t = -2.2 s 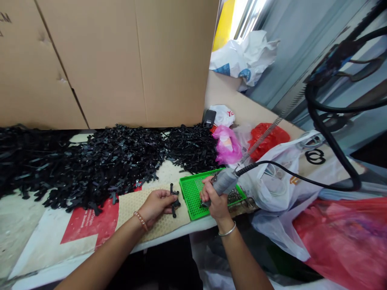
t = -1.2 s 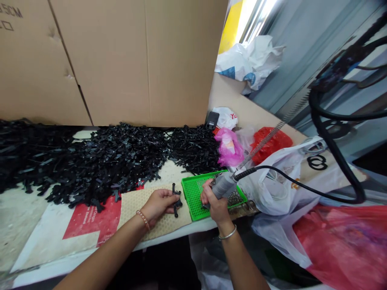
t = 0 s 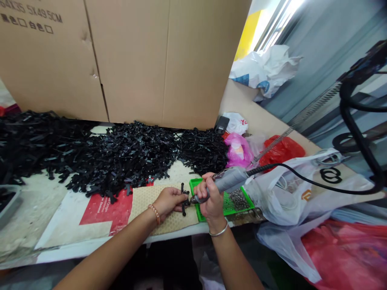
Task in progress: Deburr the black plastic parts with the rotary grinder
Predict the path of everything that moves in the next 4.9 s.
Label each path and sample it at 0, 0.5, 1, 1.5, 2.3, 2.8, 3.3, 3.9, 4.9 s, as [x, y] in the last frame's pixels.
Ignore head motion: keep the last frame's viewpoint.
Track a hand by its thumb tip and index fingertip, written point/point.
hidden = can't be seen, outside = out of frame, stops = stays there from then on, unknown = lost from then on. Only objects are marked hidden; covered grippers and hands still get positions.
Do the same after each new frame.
grey corded rotary tool: [224, 182] [221, 184] [211, 182] [250, 193] [242, 193] [257, 191] [222, 177] [221, 177] [216, 162]
right hand: [208, 178]/[205, 179] [204, 180]/[202, 181] [191, 185]/[190, 186] [233, 186]/[232, 187] [223, 188]/[224, 188] [235, 184]/[232, 181] [207, 171]/[205, 173] [205, 172]/[204, 173] [200, 190]/[197, 186]

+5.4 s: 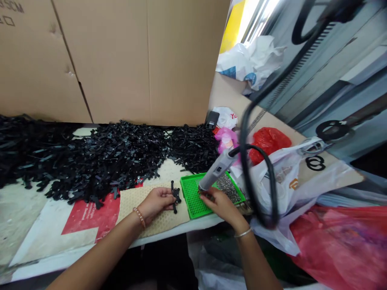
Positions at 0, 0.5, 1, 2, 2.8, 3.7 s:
grey corded rotary tool: [216, 170] [206, 153] [206, 153] [217, 183] [218, 187] [210, 170]
right hand: [201, 196]/[198, 195] [193, 211]/[199, 206] [202, 202]/[206, 202] [198, 185]/[198, 179] [199, 188]/[199, 185] [195, 166]/[193, 164]

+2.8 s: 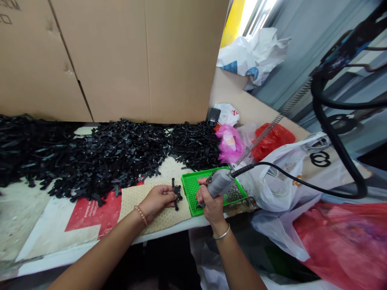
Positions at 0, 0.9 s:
grey corded rotary tool: [219, 184] [211, 167]
right hand: [200, 186]/[200, 182] [196, 164]/[193, 162]

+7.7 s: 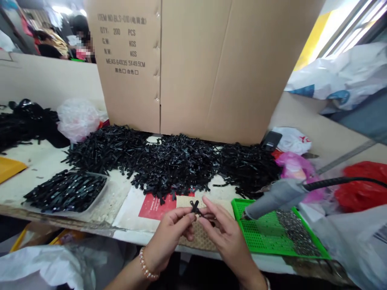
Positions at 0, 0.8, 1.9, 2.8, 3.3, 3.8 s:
black plastic linkage part: [196, 210] [199, 218] [173, 209] hidden hidden [196, 232]
small black plastic link: hidden hidden [194, 188] hidden hidden [199, 202]
left hand: [199, 214]/[199, 215] [203, 218]/[200, 227] [173, 199]/[176, 203] unknown
right hand: [205, 217]/[200, 200] [204, 227]/[200, 224] [197, 190]/[192, 185] unknown

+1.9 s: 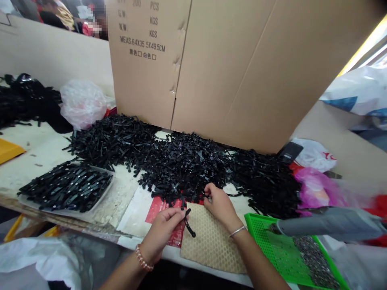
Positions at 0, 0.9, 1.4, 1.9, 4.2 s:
black plastic linkage part: [188, 223] hidden hidden [221, 261] [216, 243]
small black plastic link: [206, 196] hidden hidden [220, 220] [215, 223]

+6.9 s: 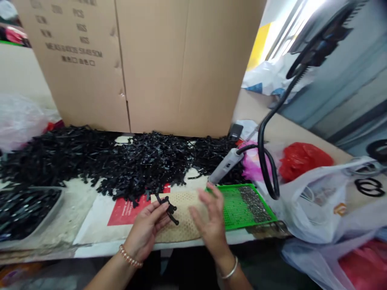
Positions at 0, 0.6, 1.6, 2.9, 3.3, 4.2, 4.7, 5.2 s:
grey corded rotary tool: [226, 167] [251, 178] [267, 203] [280, 201] [246, 179] [240, 181] [235, 182] [228, 179]
black plastic linkage part: [167, 208] [202, 210] [203, 211] stops
small black plastic link: [171, 206] [206, 211] [206, 212] [207, 212] [206, 213] stops
left hand: [170, 205]/[168, 202] [210, 207]/[204, 206] [211, 208]/[203, 208] stops
right hand: [196, 205]/[203, 191] [232, 182]/[233, 170] [245, 200]/[242, 198] [257, 196]/[250, 193] [231, 177]/[224, 176] [224, 179]/[219, 179] [216, 182]/[214, 181] [209, 184]/[207, 184]

